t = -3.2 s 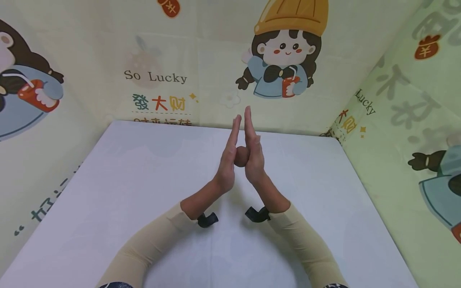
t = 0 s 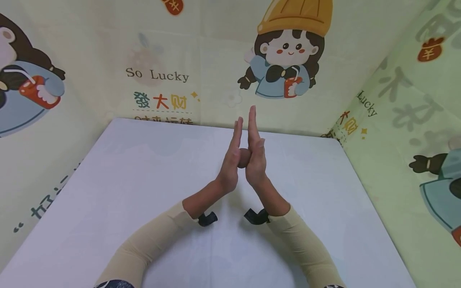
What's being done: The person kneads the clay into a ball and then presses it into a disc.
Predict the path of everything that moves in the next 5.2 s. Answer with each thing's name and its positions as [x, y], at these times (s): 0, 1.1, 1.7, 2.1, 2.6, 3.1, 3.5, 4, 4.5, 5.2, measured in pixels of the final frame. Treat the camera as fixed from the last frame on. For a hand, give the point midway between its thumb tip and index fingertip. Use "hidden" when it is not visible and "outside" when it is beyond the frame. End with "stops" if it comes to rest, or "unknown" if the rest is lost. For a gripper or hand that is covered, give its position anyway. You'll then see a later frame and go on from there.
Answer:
brown clay ball: [243, 158] [238, 158] [231, 154] [233, 154] [241, 158] [246, 158] [244, 158] [238, 157] [232, 156] [232, 155]
left hand: [238, 134] [229, 121] [218, 111] [223, 116] [234, 128] [240, 133] [239, 133] [229, 124] [220, 113] [221, 115]
right hand: [257, 123] [247, 133] [243, 138] [251, 136] [259, 129] [263, 123] [259, 123] [249, 129] [243, 135] [245, 140]

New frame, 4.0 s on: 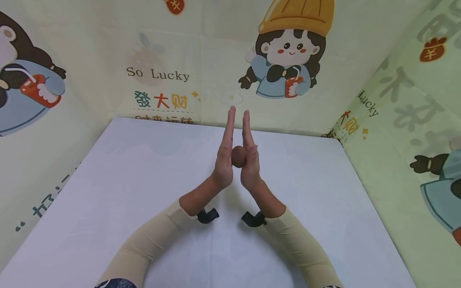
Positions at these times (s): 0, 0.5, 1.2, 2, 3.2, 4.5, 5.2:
brown clay ball: [238, 156] [233, 155] [232, 154] [244, 158] [234, 152] [232, 147] [239, 153]
left hand: [230, 124] [220, 113] [221, 114] [237, 127] [223, 113] [223, 111] [232, 125]
right hand: [250, 128] [244, 135] [245, 139] [259, 127] [244, 129] [247, 126] [256, 123]

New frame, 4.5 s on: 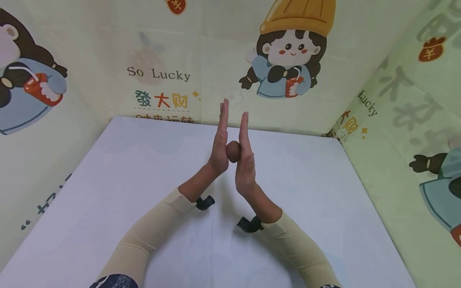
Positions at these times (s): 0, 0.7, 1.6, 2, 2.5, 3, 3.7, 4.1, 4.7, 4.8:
brown clay ball: [233, 151] [240, 157] [243, 156] [239, 155] [231, 153] [226, 152] [234, 157] [240, 159] [243, 155] [243, 155]
left hand: [224, 115] [234, 129] [236, 131] [229, 120] [214, 107] [208, 104] [225, 120] [233, 128] [236, 131] [236, 131]
right hand: [248, 132] [257, 129] [259, 124] [251, 127] [241, 137] [238, 141] [246, 138] [255, 132] unknown

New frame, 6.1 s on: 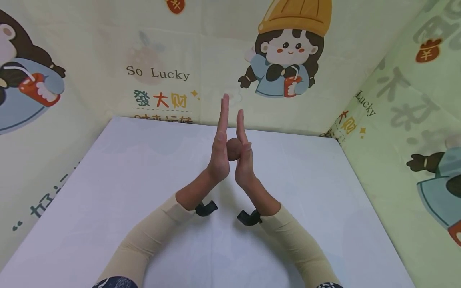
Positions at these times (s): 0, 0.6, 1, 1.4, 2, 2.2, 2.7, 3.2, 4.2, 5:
brown clay ball: [234, 149] [228, 146] [228, 145] [232, 145] [242, 148] [245, 149] [244, 146] [239, 143] [235, 139] [244, 144]
left hand: [222, 113] [211, 101] [213, 102] [222, 107] [235, 121] [237, 125] [237, 123] [229, 111] [225, 99] [237, 114]
right hand: [245, 125] [240, 131] [243, 132] [249, 128] [261, 117] [264, 113] [262, 108] [254, 114] [249, 121] [262, 115]

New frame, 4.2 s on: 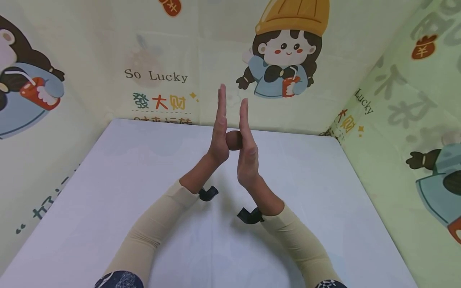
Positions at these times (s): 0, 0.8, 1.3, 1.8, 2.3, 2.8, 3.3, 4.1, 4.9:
brown clay ball: [234, 140] [243, 145] [249, 147] [250, 147] [248, 146] [241, 143] [235, 141] [239, 139] [249, 144]
left hand: [223, 101] [235, 115] [243, 124] [243, 128] unknown
right hand: [247, 122] [260, 115] [269, 109] [268, 104] [263, 107] [253, 115] [252, 118] [256, 115] [268, 104]

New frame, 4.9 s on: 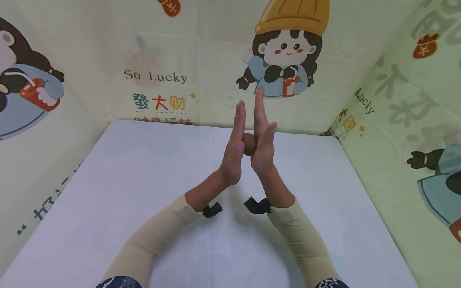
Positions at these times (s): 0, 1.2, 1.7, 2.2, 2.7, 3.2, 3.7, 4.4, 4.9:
brown clay ball: [249, 144] [230, 140] [229, 140] [237, 141] [244, 144] [249, 146] [248, 145] [236, 141] [229, 136]
left hand: [240, 122] [211, 96] [214, 99] [227, 111] [236, 121] [241, 128] [237, 125] [217, 100] [210, 91]
right hand: [267, 104] [244, 119] [245, 121] [253, 113] [265, 106] [272, 101] [268, 102] [248, 114] [243, 116]

